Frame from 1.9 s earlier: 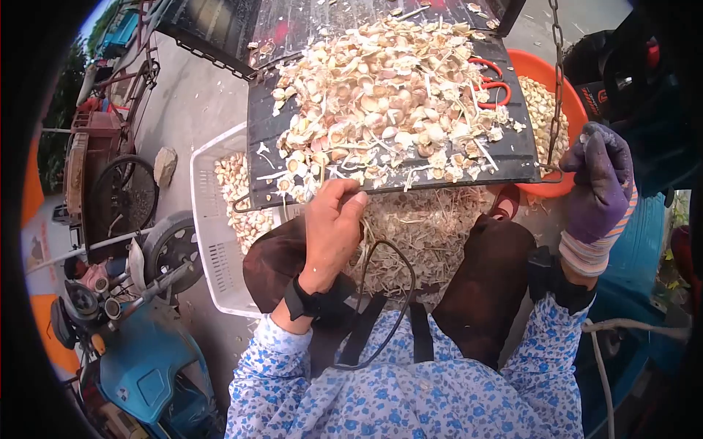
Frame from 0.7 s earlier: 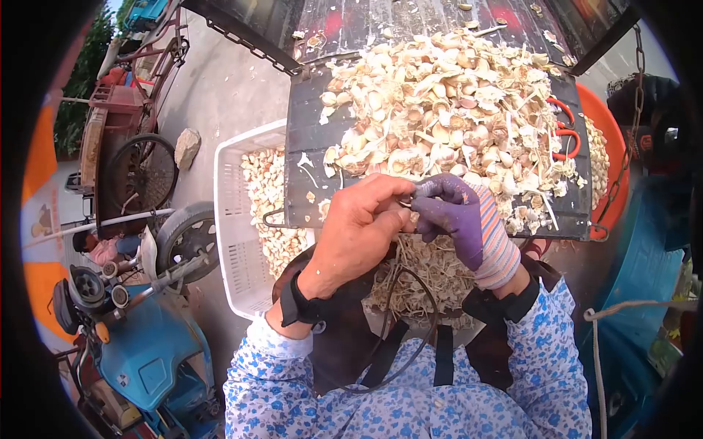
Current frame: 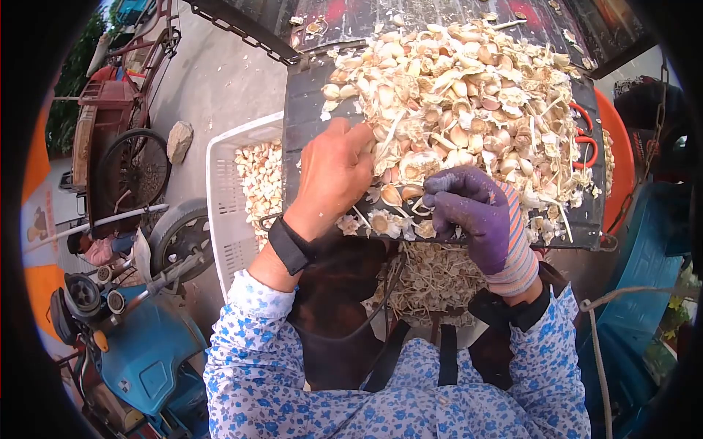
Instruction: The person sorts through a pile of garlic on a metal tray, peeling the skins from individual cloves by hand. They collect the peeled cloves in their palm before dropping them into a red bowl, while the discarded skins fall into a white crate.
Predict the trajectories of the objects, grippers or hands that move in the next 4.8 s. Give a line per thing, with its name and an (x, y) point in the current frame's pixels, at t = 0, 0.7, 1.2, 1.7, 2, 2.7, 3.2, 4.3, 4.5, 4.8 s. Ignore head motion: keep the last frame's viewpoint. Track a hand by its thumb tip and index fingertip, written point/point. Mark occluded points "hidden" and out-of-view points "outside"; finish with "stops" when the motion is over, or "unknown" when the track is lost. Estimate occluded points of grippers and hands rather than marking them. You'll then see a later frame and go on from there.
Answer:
pale peeled garlic clove: (441, 207) (461, 195) (469, 204) hidden hidden hidden hidden hidden hidden (443, 357)
cream garlic clove: hidden (424, 183) (432, 193) (431, 188) (399, 175) hidden hidden hidden hidden hidden
papery garlic clove: hidden (336, 92) (336, 92) (336, 92) (336, 92) (329, 91) (338, 109) (431, 353) (426, 363) (398, 375)
left hand: (362, 151)/(368, 140) (416, 185)/(419, 168) (429, 194)/(431, 181) (430, 183)/(434, 182) (378, 167)/(389, 157) (323, 101)/(320, 83) (339, 106)/(336, 104) (442, 338)/(441, 325) (431, 353)/(430, 341) (400, 358)/(400, 339)
right hand: (440, 196)/(431, 189) (434, 192)/(435, 176) (442, 208)/(439, 187) (442, 201)/(446, 186) (460, 177)/(462, 156) (440, 192)/(443, 174) (444, 186)/(443, 169) (441, 329)/(443, 310) (442, 331)/(445, 315) (448, 339)/(432, 325)

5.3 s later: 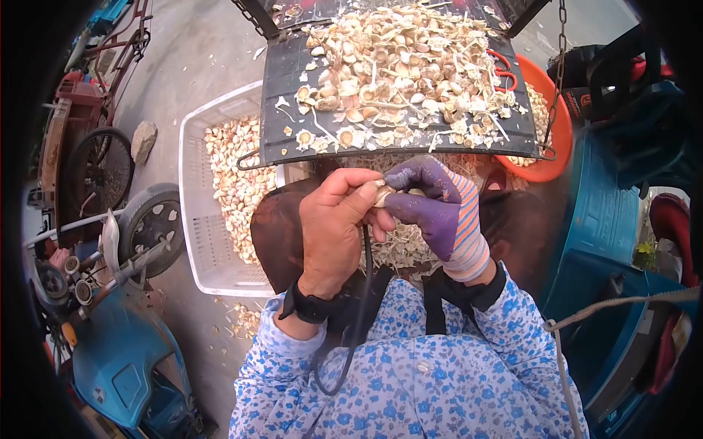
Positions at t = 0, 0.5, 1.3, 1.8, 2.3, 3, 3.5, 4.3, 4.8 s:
pale peeled garlic clove: (416, 193) (425, 196) (438, 200) (385, 199) (387, 190) (413, 110) hidden hidden hidden
papery garlic clove: (382, 194) (372, 208) (390, 223) hidden hidden hidden hidden hidden hidden
slender garlic clove: hidden hidden hidden hidden hidden hidden (319, 98) (374, 128) (378, 136)
left hand: (370, 187)/(379, 179) (369, 208)/(378, 195) (384, 234)/(384, 203) outside (331, 418)/(323, 406) (309, 99)/(317, 94) (318, 99)/(317, 99) (369, 124)/(374, 126) (320, 77)/(323, 75)
right hand: (394, 199)/(393, 184) (393, 222)/(394, 206) (466, 162)/(420, 162) (394, 195)/(379, 168) (400, 171)/(376, 167) (415, 90)/(401, 101) (580, 93)/(595, 88) (375, 138)/(375, 117) (395, 116)/(400, 122)

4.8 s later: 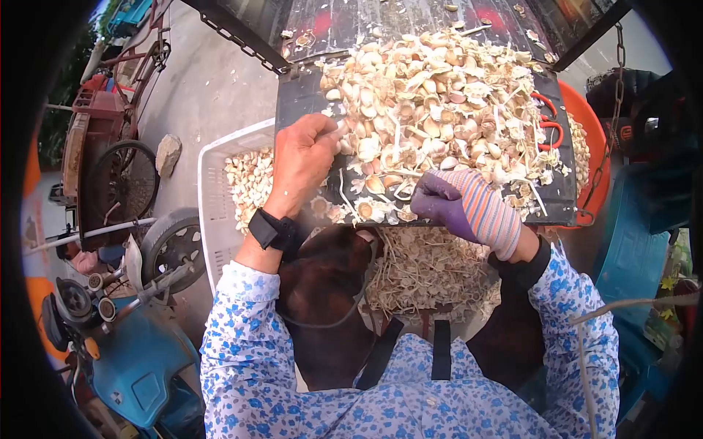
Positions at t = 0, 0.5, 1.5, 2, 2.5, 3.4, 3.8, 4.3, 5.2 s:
slender garlic clove: (395, 235) (400, 233) (419, 206) (429, 190) hidden hidden (437, 181) (435, 186) (456, 176)
white garlic clove: hidden (316, 123) (335, 142) (399, 192) (407, 158) hidden hidden hidden hidden
left hand: (333, 138)/(337, 134) (314, 148)/(318, 140) (339, 145)/(346, 138) (392, 194)/(398, 184) (400, 170)/(404, 150) (402, 164)/(405, 156) (320, 127)/(317, 115) (328, 130)/(326, 124) (413, 183)/(416, 165)
right hand: (418, 202)/(424, 205) (408, 225)/(405, 236) (415, 178)/(406, 176) (411, 203)/(411, 187) (422, 171)/(414, 157) (424, 149)/(402, 166) (432, 146)/(417, 158) (426, 147)/(413, 164) (435, 186)/(429, 161)

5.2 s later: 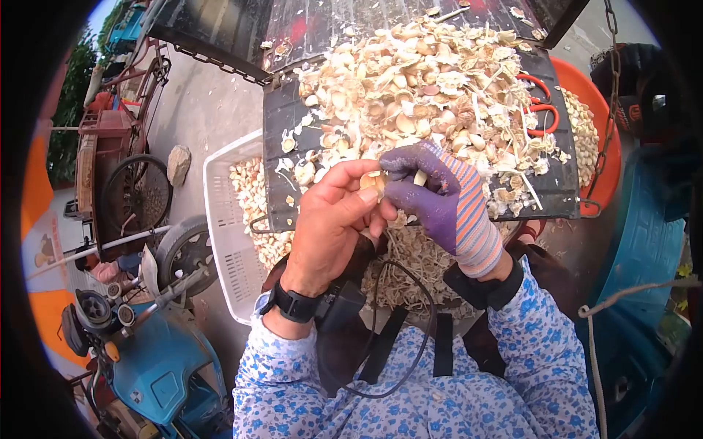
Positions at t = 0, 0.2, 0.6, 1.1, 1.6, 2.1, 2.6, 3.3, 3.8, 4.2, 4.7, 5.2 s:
slender garlic clove: (421, 177) (416, 179) (372, 197) (364, 211) (355, 200) (343, 187) hidden hidden hidden hidden hidden hidden
plump tan garlic clove: (371, 183) (370, 187) (319, 203) (346, 214) (345, 210) (345, 205) hidden hidden hidden hidden hidden hidden
garlic clove with loose skin: hidden hidden hidden (302, 173) (302, 173) (302, 173) (312, 169) (410, 179) (394, 180) (396, 153) (400, 175) (237, 215)
left hand: (371, 188)/(379, 169) (374, 189)/(378, 173) (317, 202)/(321, 193) (337, 206)/(348, 207) (290, 194)/(315, 195) (198, 215)/(216, 203) (307, 175)/(306, 164) (398, 185)/(399, 168) (375, 167)/(382, 162) (361, 167)/(354, 164) (387, 165)/(402, 165) (229, 218)/(231, 209)
right hand: (396, 189)/(391, 163) (387, 192)/(384, 170) (343, 214)/(345, 190) (348, 228)/(345, 208) (292, 236)/(276, 215) (364, 132)/(328, 161) (458, 139)/(437, 132) (408, 189)/(408, 172) (397, 161)/(388, 160) (402, 147)/(395, 131) (407, 152)/(406, 143) (367, 182)/(367, 146)

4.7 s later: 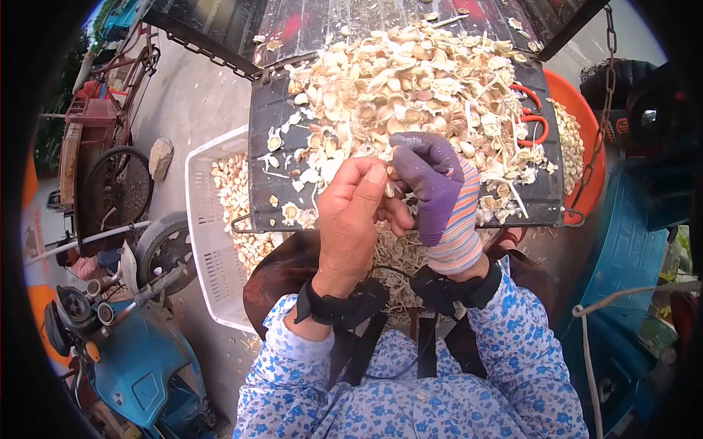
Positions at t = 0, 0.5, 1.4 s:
garlic clove with loose skin: (391, 180) (220, 215) hidden
left hand: (379, 170)/(393, 170) (213, 217)/(214, 208) (227, 190)/(232, 179)
right hand: (400, 157)/(399, 148) (358, 186)/(359, 149) (340, 201)/(334, 175)

